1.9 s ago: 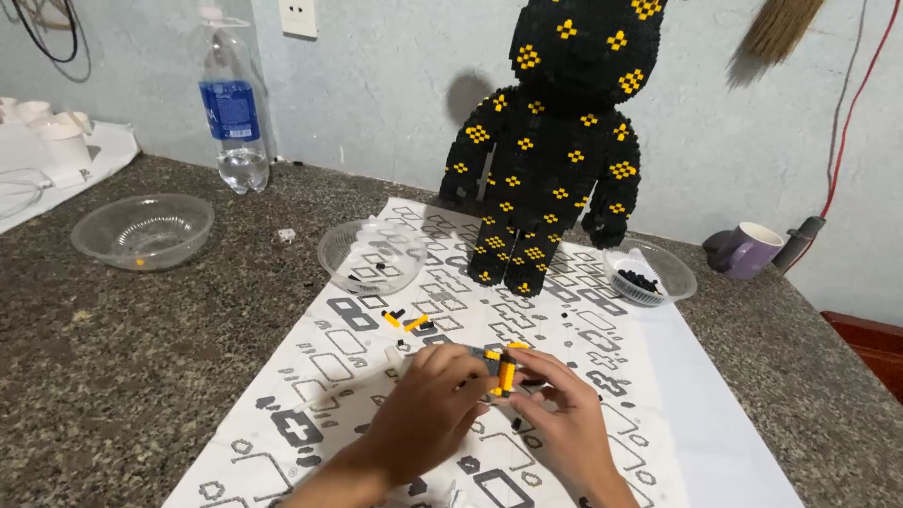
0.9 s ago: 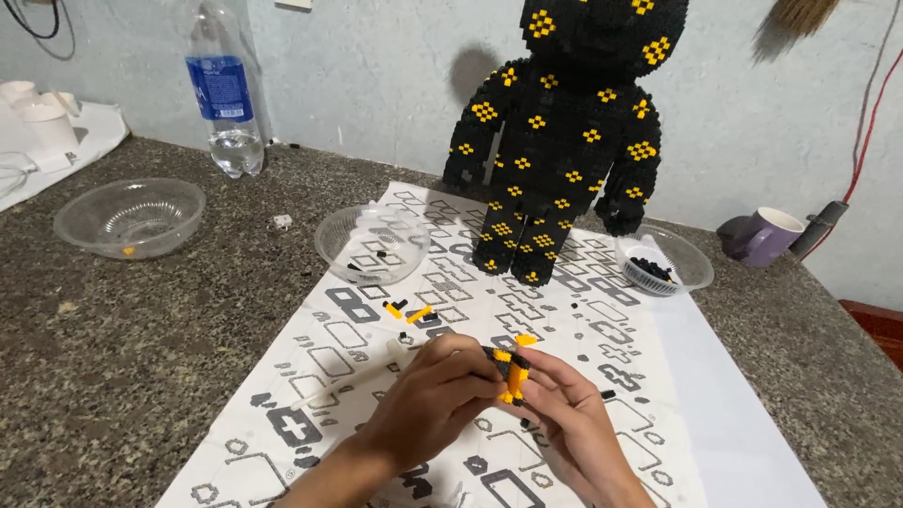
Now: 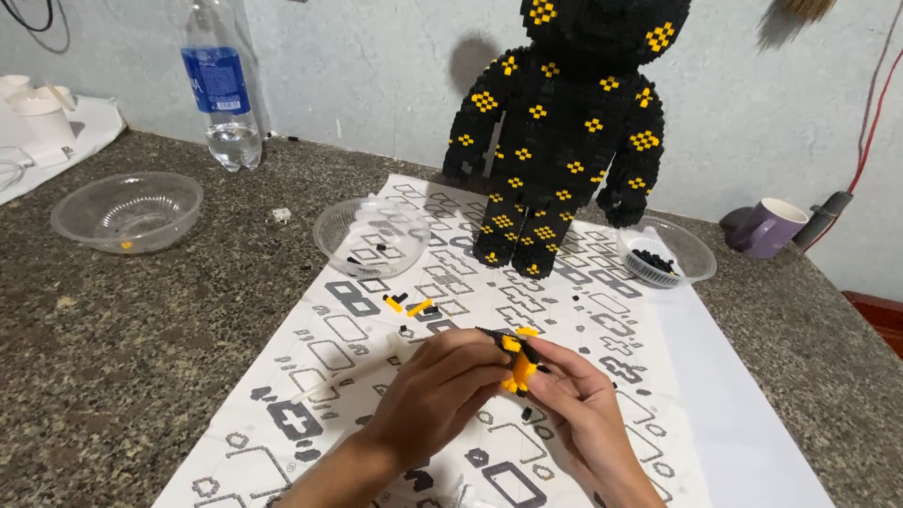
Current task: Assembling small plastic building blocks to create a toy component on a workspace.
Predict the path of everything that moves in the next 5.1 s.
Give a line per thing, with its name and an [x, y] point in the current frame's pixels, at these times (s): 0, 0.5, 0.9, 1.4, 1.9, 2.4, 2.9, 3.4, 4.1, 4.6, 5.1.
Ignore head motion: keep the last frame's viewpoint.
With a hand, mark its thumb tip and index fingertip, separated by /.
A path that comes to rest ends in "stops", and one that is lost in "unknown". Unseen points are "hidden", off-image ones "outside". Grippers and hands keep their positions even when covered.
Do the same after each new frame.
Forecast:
black and yellow block assembly: [515, 360] [518, 370] [509, 363] [501, 360] [499, 364] [470, 377] [465, 378] [476, 375] [480, 375] [497, 355] [517, 343]
small white plastic hammer: [364, 367] [364, 367] [364, 367] [364, 367] [364, 367] [404, 361] [445, 355] [472, 371] [477, 368] [409, 331] hidden
left hand: [505, 383]/[506, 372] [498, 384]/[500, 373] [496, 379]/[479, 314] [502, 389]/[490, 322] [505, 387]/[507, 351] [464, 372]/[460, 360] [433, 357]/[430, 386] [463, 385]/[473, 386] [472, 376]/[472, 403] [397, 338]/[411, 313] [444, 354]/[442, 320]
right hand: [531, 381]/[527, 341] [532, 398]/[536, 357] [529, 403]/[541, 365] [528, 387]/[528, 350] [523, 363]/[511, 342] [490, 403]/[492, 350] [476, 400]/[476, 352] [475, 399]/[479, 351] [477, 399]/[479, 349] [505, 382]/[511, 328] [525, 364]/[533, 318]

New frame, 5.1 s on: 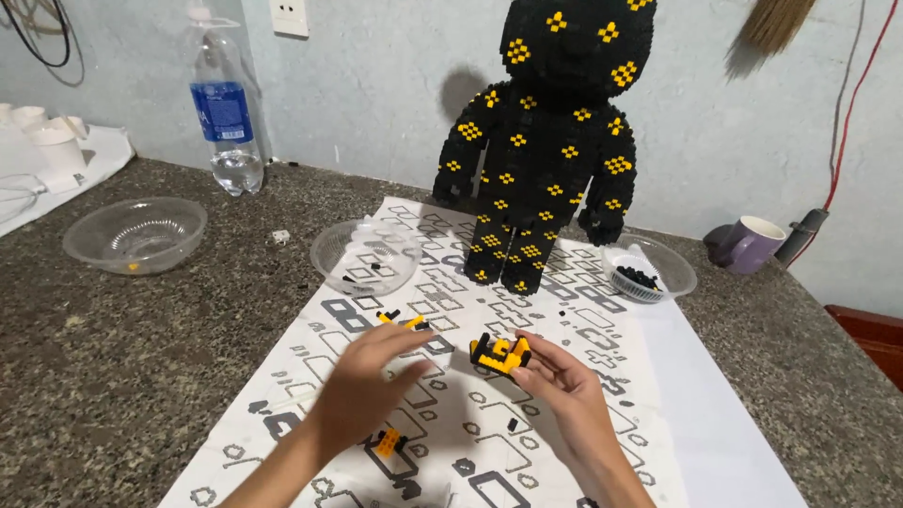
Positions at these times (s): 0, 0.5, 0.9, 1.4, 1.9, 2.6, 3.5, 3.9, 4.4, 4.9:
black and yellow block assembly: [501, 356] [501, 353] [532, 337] [563, 327] [552, 331] [488, 367] [472, 392] stops
small yellow brick cluster: [513, 346] [513, 346] [513, 346] [513, 346] [501, 350] [464, 352] [506, 368] [508, 369] [514, 369] [520, 366]
left hand: [432, 366]/[431, 335] [408, 317]/[425, 305] [393, 310]/[399, 304] [432, 340]/[435, 337] [498, 350]/[511, 346] [440, 346]/[462, 348] [498, 372]/[505, 361] [500, 371]/[509, 359] [504, 365]/[510, 361] [485, 364]/[488, 361]
right hand: [510, 377]/[518, 333] [521, 370]/[520, 338] [557, 345]/[559, 314] [580, 338]/[584, 317] [561, 345]/[571, 324] [502, 387]/[510, 372] [517, 376]/[510, 359] [516, 377]/[512, 362] [520, 374]/[517, 358] [527, 370]/[518, 355]

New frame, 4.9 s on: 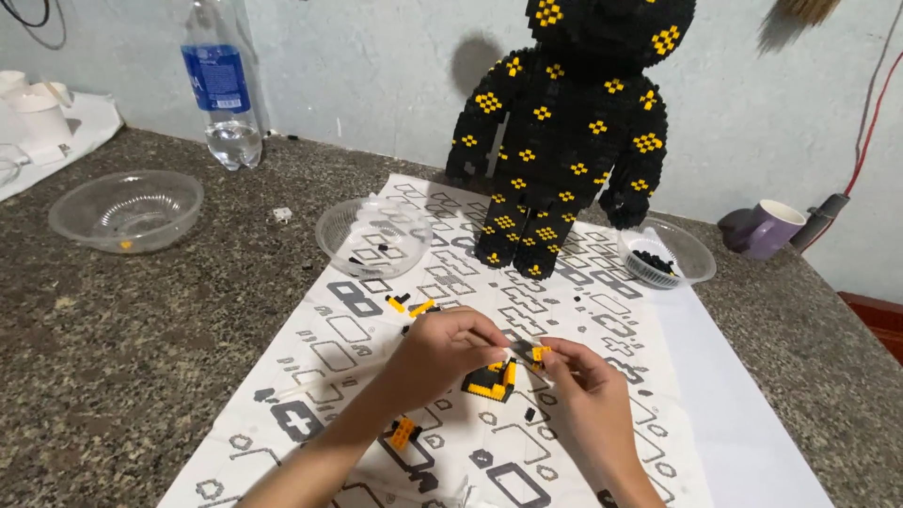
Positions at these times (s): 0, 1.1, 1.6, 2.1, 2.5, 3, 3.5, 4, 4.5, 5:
small yellow brick cluster: [539, 354] [540, 381] hidden hidden hidden hidden hidden hidden hidden hidden
left hand: [505, 353]/[507, 349] [498, 395]/[492, 394] [495, 389]/[492, 393] [488, 386]/[490, 394] [486, 386]/[491, 392] [489, 384]/[492, 391] [490, 386]/[492, 392] [487, 384]/[491, 394] [489, 392]/[489, 401] [479, 389]/[491, 402]
right hand: [546, 357]/[536, 342] [499, 401]/[502, 362] stops

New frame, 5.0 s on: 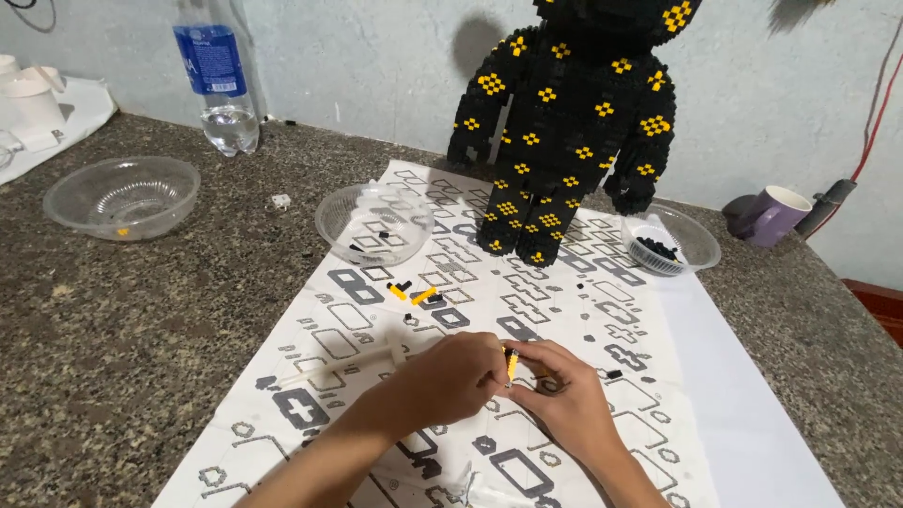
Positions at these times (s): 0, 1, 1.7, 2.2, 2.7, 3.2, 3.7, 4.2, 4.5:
black and yellow block assembly: [508, 364] [501, 369] [499, 373] [499, 368] [498, 366] [503, 365] [488, 360] [496, 363] [497, 364]
small white plastic hammer: [365, 358] [365, 358] [365, 358] [365, 358] [365, 358] [365, 358] [391, 344] [497, 339] [497, 344]
left hand: [483, 378]/[496, 391] [493, 363]/[507, 361] [487, 360]/[504, 366] [489, 358]/[509, 359] [481, 360]/[513, 350] [484, 366]/[509, 360] [389, 364]/[382, 347] [493, 346]/[502, 334] [487, 344]/[496, 333]
right hand: [497, 389]/[503, 348] [499, 382]/[508, 338] [497, 385]/[504, 342] [495, 384]/[500, 346] [496, 387]/[503, 342] [497, 386]/[503, 361] [497, 386]/[508, 330] [495, 385]/[504, 338] [495, 386]/[498, 344]

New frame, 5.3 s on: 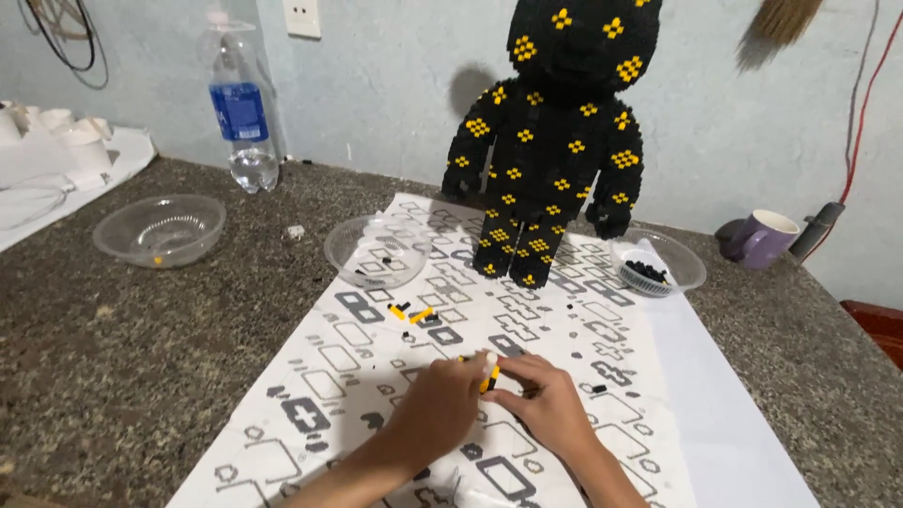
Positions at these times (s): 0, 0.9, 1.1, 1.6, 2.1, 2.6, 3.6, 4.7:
black and yellow block assembly: [487, 377] [484, 374] [483, 363] [498, 346] [480, 368] stops
small white plastic hammer: [488, 363] [475, 350] [428, 326] [403, 354] [368, 357] stops
long yellow brick strip: [398, 312] [398, 312] [398, 312] [398, 312] [398, 312] [412, 303] [501, 356] [524, 352]
left hand: [474, 371]/[486, 379] [466, 358]/[468, 362] [430, 320]/[436, 310] [373, 351]/[416, 355] [386, 306]/[412, 297] [406, 302]/[419, 297] [499, 361]/[494, 351] [480, 341]/[477, 339]
right hand: [485, 397]/[488, 361] [484, 398]/[495, 343] [495, 381]/[504, 342] [511, 365]/[519, 329] [494, 387]/[502, 346] [495, 383]/[504, 343] [522, 367]/[509, 351] [533, 361]/[525, 346]

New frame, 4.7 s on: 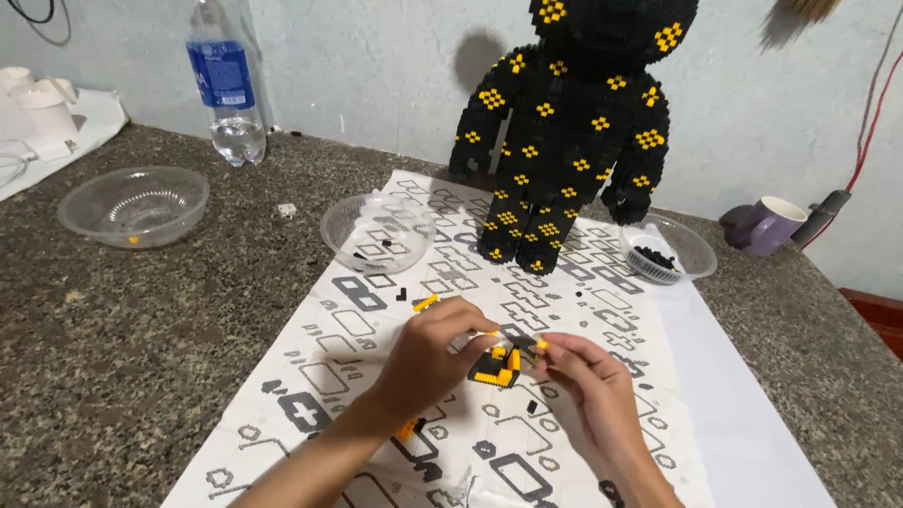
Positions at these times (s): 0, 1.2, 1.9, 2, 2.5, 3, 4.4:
long yellow brick strip: [540, 344] [528, 380] stops
left hand: [499, 335]/[493, 332] [495, 370]/[499, 371] [489, 373]/[496, 372] [492, 375]/[497, 374] [501, 388]/[497, 387] [499, 389]/[497, 388] [481, 367]/[525, 357]
right hand: [550, 354]/[539, 337] [500, 385]/[507, 347] [498, 385]/[509, 348] [497, 388]/[510, 351] [503, 392]/[513, 361] [504, 394]/[516, 364] [503, 383]/[508, 354]

